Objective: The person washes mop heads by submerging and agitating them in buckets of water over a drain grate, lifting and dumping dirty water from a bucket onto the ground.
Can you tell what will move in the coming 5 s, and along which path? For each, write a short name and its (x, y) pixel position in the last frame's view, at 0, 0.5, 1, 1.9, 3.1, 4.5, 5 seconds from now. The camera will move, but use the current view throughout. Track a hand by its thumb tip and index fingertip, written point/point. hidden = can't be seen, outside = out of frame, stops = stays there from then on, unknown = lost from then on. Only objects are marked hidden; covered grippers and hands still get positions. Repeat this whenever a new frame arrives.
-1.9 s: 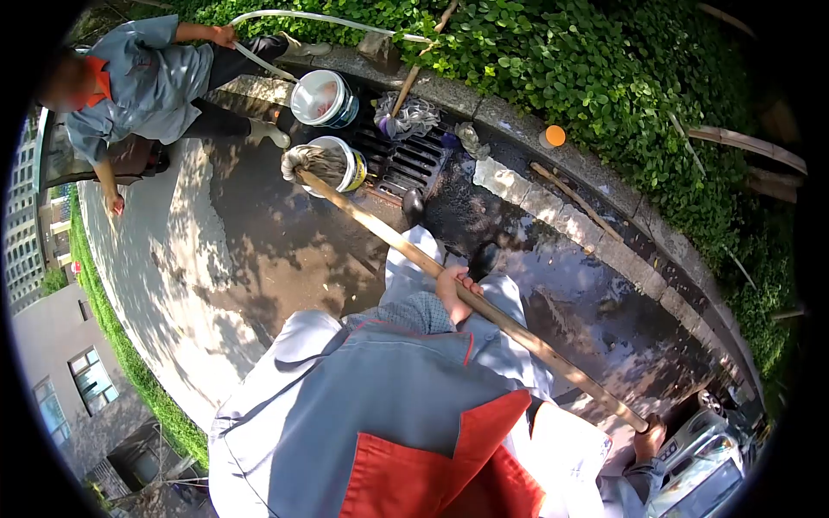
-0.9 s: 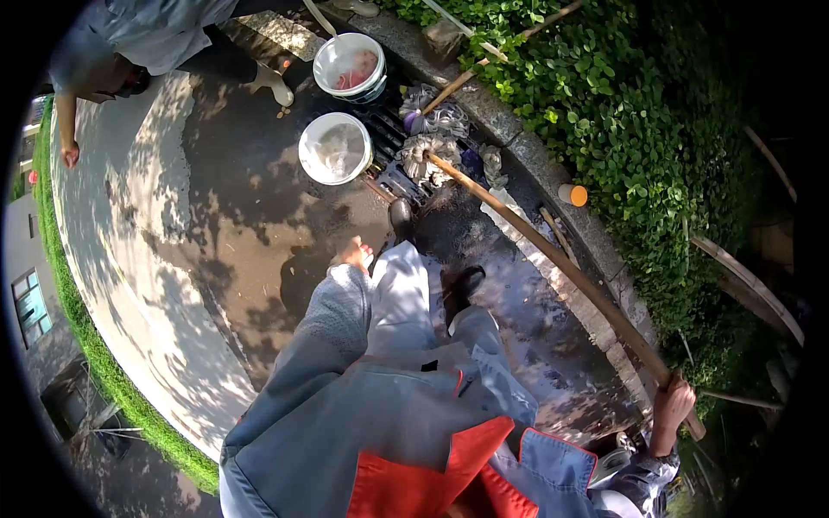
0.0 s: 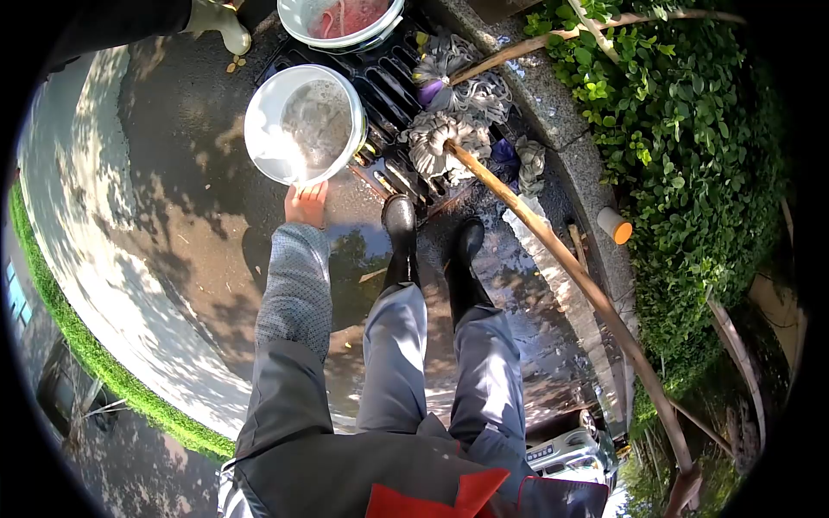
wooden-handled string mop: (557, 250) (547, 260) (543, 268) (550, 262) (598, 440) outside hidden
white bucket with yellow and blue label: (306, 126) (311, 174) (238, 234) (344, 108) (346, 120) stops
left hand: (300, 181)/(309, 174) (293, 147)/(286, 159) (283, 198)/(259, 194) (335, 160)/(339, 158) (589, 370)/(584, 376) (610, 514)/(611, 490) unknown
right hand: (684, 471)/(700, 458) (675, 473)/(684, 465) (671, 476)/(679, 469) (679, 470)/(689, 461) outside unknown

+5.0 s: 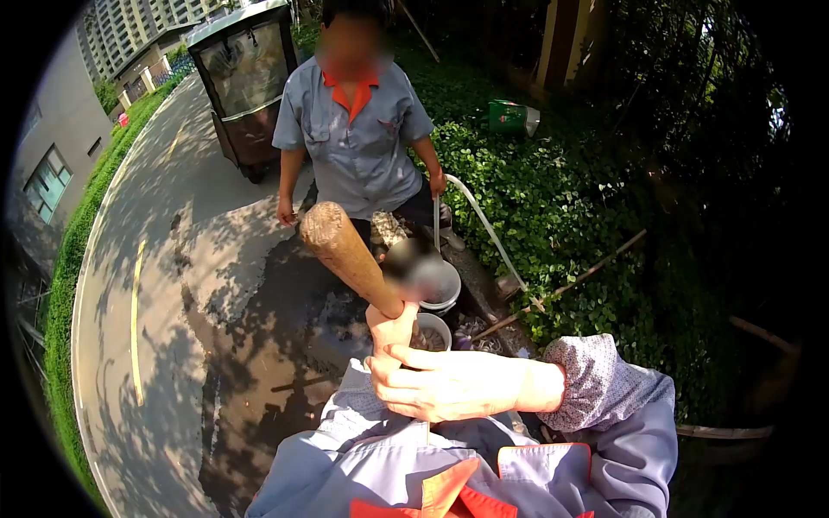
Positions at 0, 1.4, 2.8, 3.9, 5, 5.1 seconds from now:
wooden-handled string mop: (376, 287) (394, 326) (334, 353) (410, 305) (403, 333) (404, 334)
translucent white water hose: (464, 192) (474, 199) (487, 347) (486, 342) stops
left hand: (413, 298)/(402, 297) (265, 325)/(279, 333) (203, 385)/(225, 404) (338, 279)/(351, 300) (379, 325)/(378, 339) (379, 328)/(379, 341)
right hand: (417, 391)/(399, 376) (446, 184)/(441, 172) (462, 347)/(473, 339) (489, 336)/(501, 339) (487, 333)/(497, 338) (485, 333)/(494, 340)

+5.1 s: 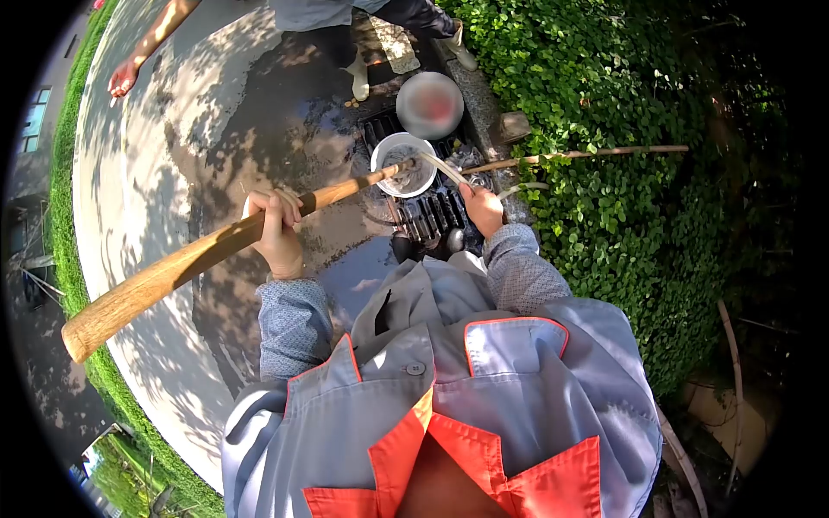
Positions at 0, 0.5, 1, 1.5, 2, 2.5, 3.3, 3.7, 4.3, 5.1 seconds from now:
wooden-handled string mop: (311, 202) (313, 205) (317, 190) (315, 194) (308, 208) (301, 219) (309, 207) (298, 182) (306, 209) (310, 183)
left hand: (273, 194)/(275, 212) (274, 197)/(277, 216) (272, 173)/(279, 193) (200, 212)/(209, 224) (225, 209)/(240, 233) (222, 222)/(237, 241) (97, 323)/(112, 321) (138, 174)/(156, 200) (68, 301)/(103, 327) (227, 165)/(235, 189)
right hand: (463, 186)/(475, 196) (460, 187)/(471, 196) (470, 189)/(481, 199) (469, 180)/(478, 189) (461, 177)/(471, 188) (449, 177)/(460, 186) (469, 182)/(478, 193) (465, 181)/(474, 190) (468, 186)/(479, 196) (466, 189)/(478, 199)

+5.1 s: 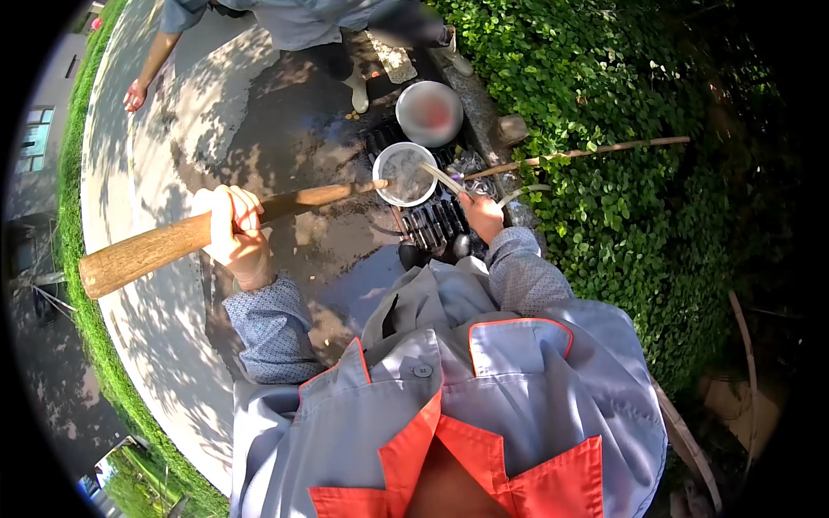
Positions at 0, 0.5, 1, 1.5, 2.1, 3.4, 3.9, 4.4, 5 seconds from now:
wooden-handled string mop: (295, 202) (302, 192) (306, 189) (301, 186) (293, 209) (299, 183) (316, 164) (302, 200) (321, 147)
left hand: (219, 190)/(229, 211) (254, 174)/(256, 196) (252, 182)/(250, 200) (244, 163)/(255, 179) unknown

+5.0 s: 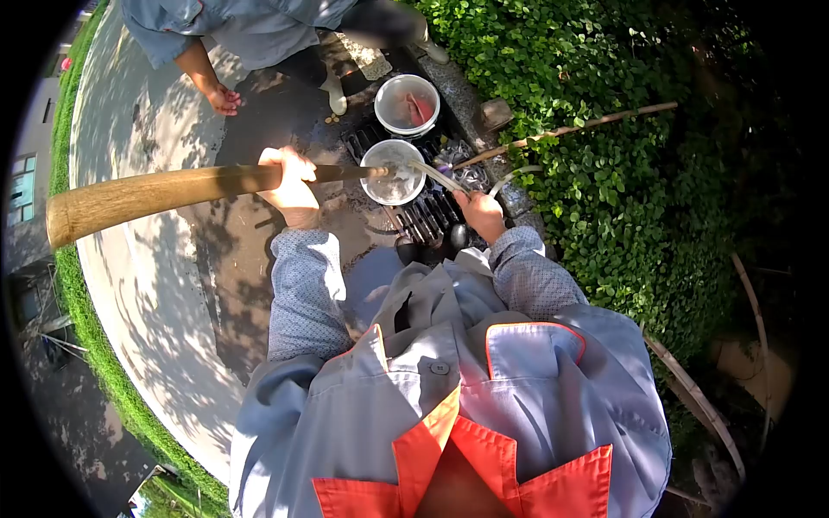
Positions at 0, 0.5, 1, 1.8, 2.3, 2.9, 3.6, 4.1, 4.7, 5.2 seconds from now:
wooden-handled string mop: (298, 175) (280, 270) (298, 179) (300, 256) (312, 183) (283, 267) (317, 183) (298, 220) (317, 182) (325, 198)
translucent white water hose: (461, 192) (462, 190) (462, 190) (463, 194) (463, 195) (467, 197) (466, 200) (473, 201) (470, 202) (472, 210)
right hand: (456, 192)/(471, 201) (458, 192)/(471, 200) (458, 193)/(471, 201) (457, 196)/(471, 202) (458, 198)/(472, 204) (461, 199)/(476, 204) (461, 208)/(469, 206) (471, 201)/(479, 211) (467, 206)/(475, 210) (468, 210)/(476, 221)

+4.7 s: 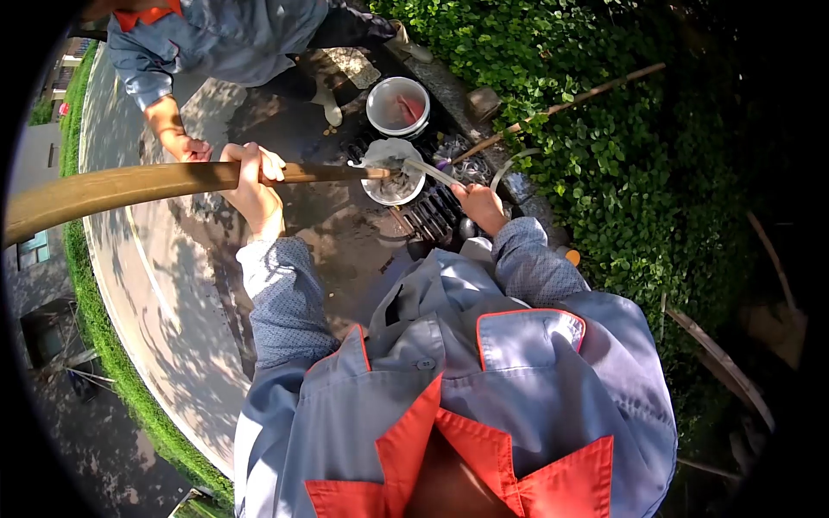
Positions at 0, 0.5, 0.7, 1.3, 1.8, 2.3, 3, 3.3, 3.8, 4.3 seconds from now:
wooden-handled string mop: (288, 172) (304, 190) (264, 198) (297, 173) (286, 184) (281, 178) (304, 185) (273, 188) (301, 170) (306, 188)
left hand: (253, 143)/(253, 161) (270, 163)/(272, 176) (117, 167)/(131, 192) (264, 151)/(262, 165) (248, 150)/(249, 166) (94, 183)/(110, 207) (287, 162)/(289, 173) (116, 170)/(131, 194) (275, 143)/(272, 159) (299, 168)/(297, 176)

